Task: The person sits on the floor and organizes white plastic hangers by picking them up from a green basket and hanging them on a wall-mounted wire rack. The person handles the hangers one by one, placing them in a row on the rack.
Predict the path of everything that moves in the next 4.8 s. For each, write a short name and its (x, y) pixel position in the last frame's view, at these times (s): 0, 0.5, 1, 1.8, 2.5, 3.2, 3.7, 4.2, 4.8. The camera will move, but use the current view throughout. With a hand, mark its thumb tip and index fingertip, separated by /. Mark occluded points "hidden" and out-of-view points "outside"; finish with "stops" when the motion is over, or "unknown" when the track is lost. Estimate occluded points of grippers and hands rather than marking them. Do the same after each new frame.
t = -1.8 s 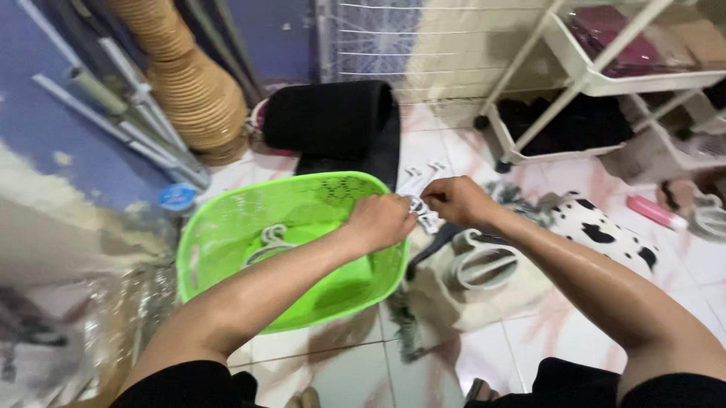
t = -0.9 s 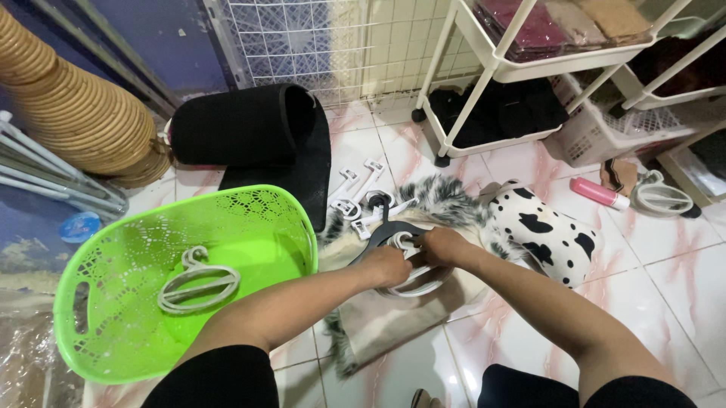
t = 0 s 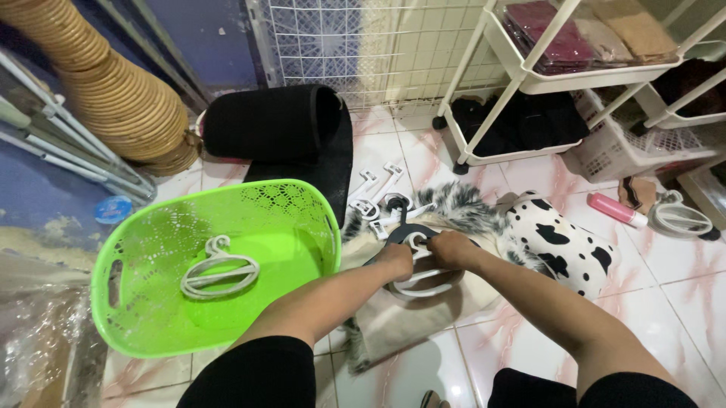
thick stack of white oval hangers: (427, 275) (429, 277) (307, 247) (286, 265) (285, 278) (295, 264) (298, 261) (286, 254) (285, 261)
left hand: (402, 267)/(400, 263) (413, 268)/(407, 264) (295, 224)/(294, 229) (271, 258)/(271, 259) (277, 287)/(277, 288) (295, 275)/(291, 293) (300, 276)/(304, 286) (275, 295)/(275, 293) (202, 262)/(203, 256)
right hand: (436, 257)/(436, 255) (434, 260)/(434, 253) (343, 228)/(344, 219) (307, 250)/(309, 246) (288, 251)/(287, 250) (284, 241)/(288, 239) (280, 235)/(275, 231) (274, 251)/(282, 235) (264, 256)/(272, 243)

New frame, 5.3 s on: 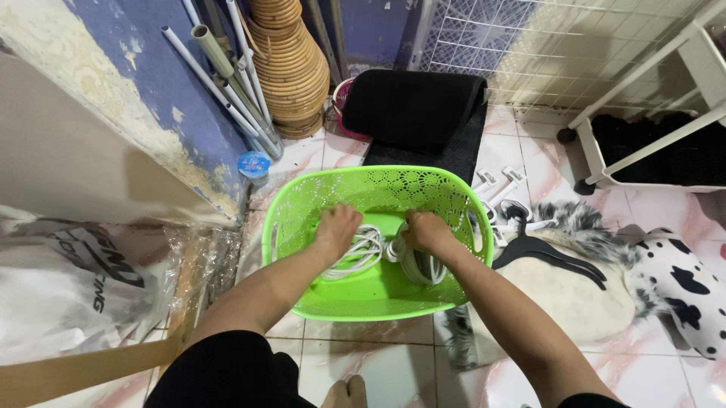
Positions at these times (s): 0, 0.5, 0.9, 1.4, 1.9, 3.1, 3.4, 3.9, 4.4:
thin stack of white oval hangers: (354, 252) (358, 248) (357, 252) (359, 267) stops
left hand: (341, 234)/(346, 215) (354, 225)/(357, 213) (360, 231)/(381, 223) (348, 239)/(360, 226) (358, 240)/(373, 230) (333, 255)/(333, 222) (317, 279)/(324, 259) (327, 277)/(333, 258) (331, 285)/(334, 250)
right hand: (405, 234)/(409, 219) (405, 235)/(410, 221) (404, 237)/(410, 221) (403, 235)/(409, 217) (403, 236)/(409, 216) (374, 286)/(387, 286) (371, 297)/(377, 289) (382, 295)/(391, 294) (378, 299)/(390, 293)

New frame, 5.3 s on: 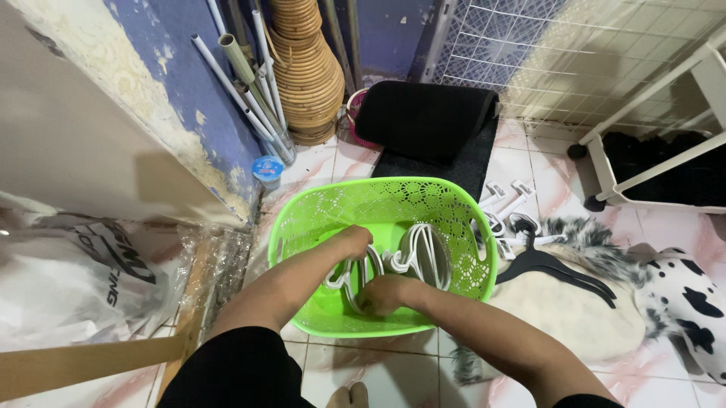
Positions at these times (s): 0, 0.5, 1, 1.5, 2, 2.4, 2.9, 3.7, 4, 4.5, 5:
black plastic hangers: (534, 261) (534, 261) (534, 261) (534, 261) (534, 261) (534, 261) (534, 261) (544, 274) (562, 248) (520, 173) (372, 195)
left hand: (360, 253)/(370, 243) (350, 241)/(359, 229) (356, 246)/(358, 242) (356, 245)/(358, 242) (346, 225)/(351, 220) (279, 209)/(280, 208) (311, 183)/(308, 173) (520, 282)/(516, 277) (527, 265)/(520, 254) (461, 180)/(473, 171) (333, 216)/(341, 207)
right hand: (368, 314)/(364, 312) (400, 219)/(400, 212) (387, 226)/(402, 229) (391, 225)/(399, 231) (398, 212)/(405, 220) (464, 214)/(469, 196) (477, 201)/(482, 202) (571, 295)/(561, 271) (589, 273)/(594, 265) (567, 199)/(573, 184) (408, 212)/(411, 197)

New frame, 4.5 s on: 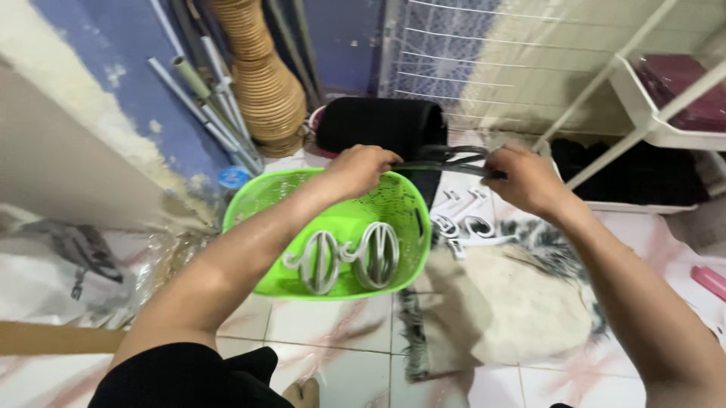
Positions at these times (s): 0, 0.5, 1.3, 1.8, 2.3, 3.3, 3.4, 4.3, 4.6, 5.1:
black plastic hangers: (442, 162) (327, 192) (327, 213) (328, 214) (331, 208) stops
white clip hanger: (476, 241) (476, 241) (476, 241) (476, 241) (476, 241) (476, 241) (476, 241) (494, 241) (493, 230) (530, 203)
left hand: (387, 168)/(399, 161) (288, 211)/(297, 203) (295, 221)/(303, 219) (296, 238)/(306, 217) (298, 217)/(304, 212) (498, 194)/(481, 179) (516, 193)/(497, 180) (453, 213)/(453, 211) (457, 209)/(466, 202) (499, 202)/(486, 181)
right hand: (483, 183)/(488, 170) (359, 207)/(363, 194) (351, 216)/(352, 199) (348, 219)/(350, 207) (355, 216)/(356, 208) (543, 155)/(539, 150) (553, 165)/(547, 161) (463, 258)/(471, 258) (488, 233)/(504, 235) (586, 206)/(568, 210)

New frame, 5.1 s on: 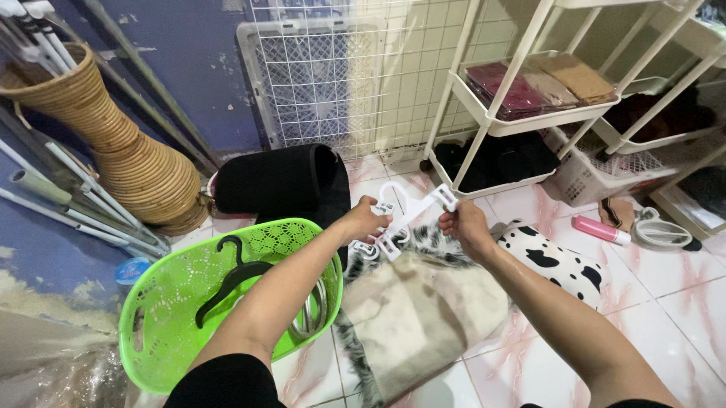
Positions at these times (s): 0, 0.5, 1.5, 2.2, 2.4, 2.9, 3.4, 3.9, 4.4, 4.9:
white clip hanger: (415, 214) (436, 247) (446, 303) stops
white clip hanger: (364, 232) (364, 232) (357, 234) (433, 240) (449, 282) (443, 303) stops
white clip hanger: (365, 246) (365, 246) (365, 246) (365, 246) (365, 246) (365, 246) (365, 246) (382, 225) (396, 212) (442, 253)
left hand: (390, 221)/(376, 205) (419, 269)/(418, 253) (376, 251)/(374, 250) (405, 215)/(400, 218) (417, 256)/(418, 263) (415, 281)/(414, 274) (382, 246)/(381, 243) (375, 245)/(372, 241) (394, 225)/(380, 226) (419, 259)/(423, 272)
right hand: (459, 203)/(447, 210) (479, 242)/(471, 243) (414, 255)/(411, 251) (460, 215)/(475, 200) (474, 258)/(476, 253) (471, 292)/(482, 293) (443, 254)/(446, 253) (412, 253)/(414, 251) (429, 244)/(430, 242) (466, 243)/(463, 225)

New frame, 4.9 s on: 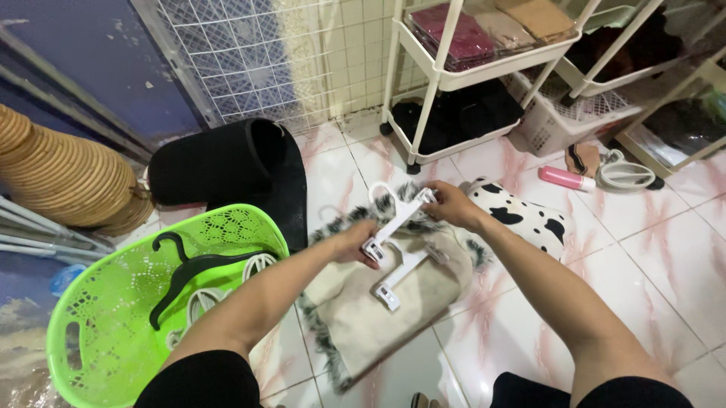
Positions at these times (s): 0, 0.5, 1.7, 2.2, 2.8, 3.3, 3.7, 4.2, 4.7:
white clip hanger: (407, 270) (407, 270) (391, 215) (192, 258) (173, 310) (174, 307) (179, 294) stops
white clip hanger: (405, 267) (405, 267) (390, 212) (190, 255) (172, 306) (174, 304) (178, 292) stops
white clip hanger: (399, 220) (405, 262) (382, 213) (171, 258) (160, 305) (169, 303) (177, 289) stops
left hand: (377, 229)/(382, 241) (406, 291)/(375, 275) (355, 232)/(356, 227) (170, 285)/(162, 251) (153, 334)/(146, 311) (159, 337)/(142, 300) (170, 280)/(149, 254) (221, 182)/(193, 158) (228, 208)/(208, 193)
right hand: (421, 207)/(419, 188) (434, 260)/(437, 241) (410, 227)/(409, 212) (220, 260)/(208, 240) (204, 299)/(195, 280) (200, 305)/(193, 278) (205, 258)/(203, 229) (261, 171)/(266, 137) (295, 183)/(303, 156)

